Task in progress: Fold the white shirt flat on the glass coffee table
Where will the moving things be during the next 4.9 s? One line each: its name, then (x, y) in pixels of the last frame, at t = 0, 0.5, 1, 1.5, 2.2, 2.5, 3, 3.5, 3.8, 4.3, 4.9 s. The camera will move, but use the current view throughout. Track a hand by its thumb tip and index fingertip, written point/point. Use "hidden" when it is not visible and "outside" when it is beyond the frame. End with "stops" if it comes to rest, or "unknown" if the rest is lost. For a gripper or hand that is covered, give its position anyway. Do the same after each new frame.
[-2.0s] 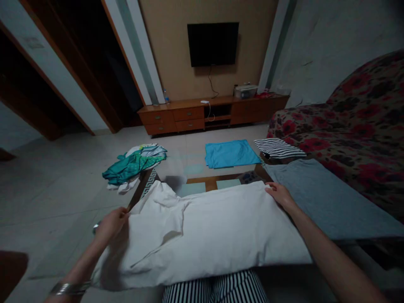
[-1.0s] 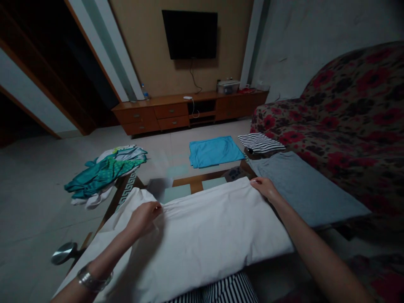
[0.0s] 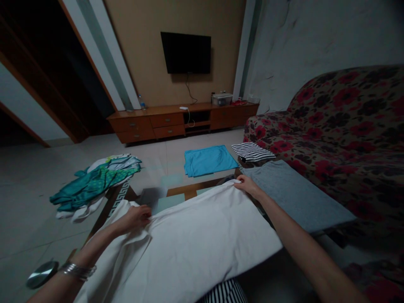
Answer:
white shirt: (186, 242) (186, 242) (187, 240) (170, 246) hidden outside (185, 238) (184, 210) stops
left hand: (147, 221)/(147, 221) (149, 222)/(144, 223) (152, 220)/(144, 222) (120, 223)/(115, 225) unknown
right hand: (234, 185)/(234, 182) (235, 188)/(232, 182) (230, 181)/(229, 182) (252, 168)/(250, 165) unknown

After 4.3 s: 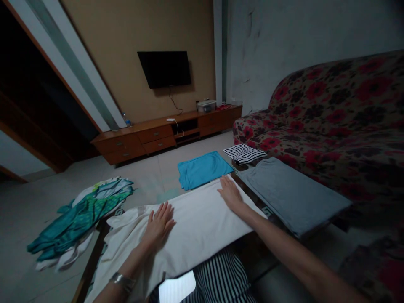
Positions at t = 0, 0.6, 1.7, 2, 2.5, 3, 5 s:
white shirt: (186, 231) (186, 231) (191, 245) (191, 255) (187, 250) (179, 257) (177, 247)
left hand: (173, 219)/(173, 206) (173, 257)/(178, 242) outside outside outside outside outside
right hand: (218, 189)/(219, 180) (239, 221)/(233, 210) (250, 244)/(241, 239) (219, 238)/(218, 232) (109, 249)/(105, 243) (141, 252)/(140, 260) unknown

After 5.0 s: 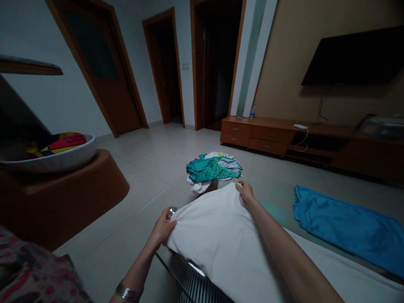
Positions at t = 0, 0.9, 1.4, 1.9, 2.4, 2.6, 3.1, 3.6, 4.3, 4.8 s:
white shirt: (259, 257) (276, 277) (276, 258) (269, 262) (266, 259) (266, 259) (265, 259) (265, 263) (268, 260) (268, 260)
left hand: (175, 220)/(172, 207) (194, 206)/(196, 201) (226, 194)/(229, 188) (227, 193)/(228, 186) (223, 192)/(226, 186) (224, 193)/(226, 186) (224, 193)/(227, 186) (225, 194)/(227, 187) (226, 187)/(232, 184) unknown

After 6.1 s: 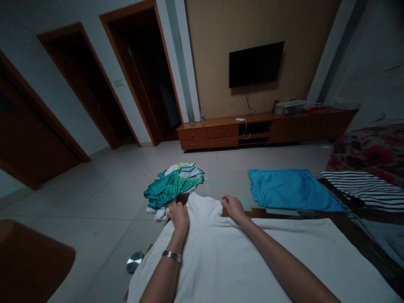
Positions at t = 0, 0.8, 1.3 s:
left hand: (184, 205)/(182, 206) (217, 202)/(217, 197) (211, 194)/(209, 193)
right hand: (224, 202)/(223, 201) (261, 221)/(261, 221) (277, 214)/(273, 213)

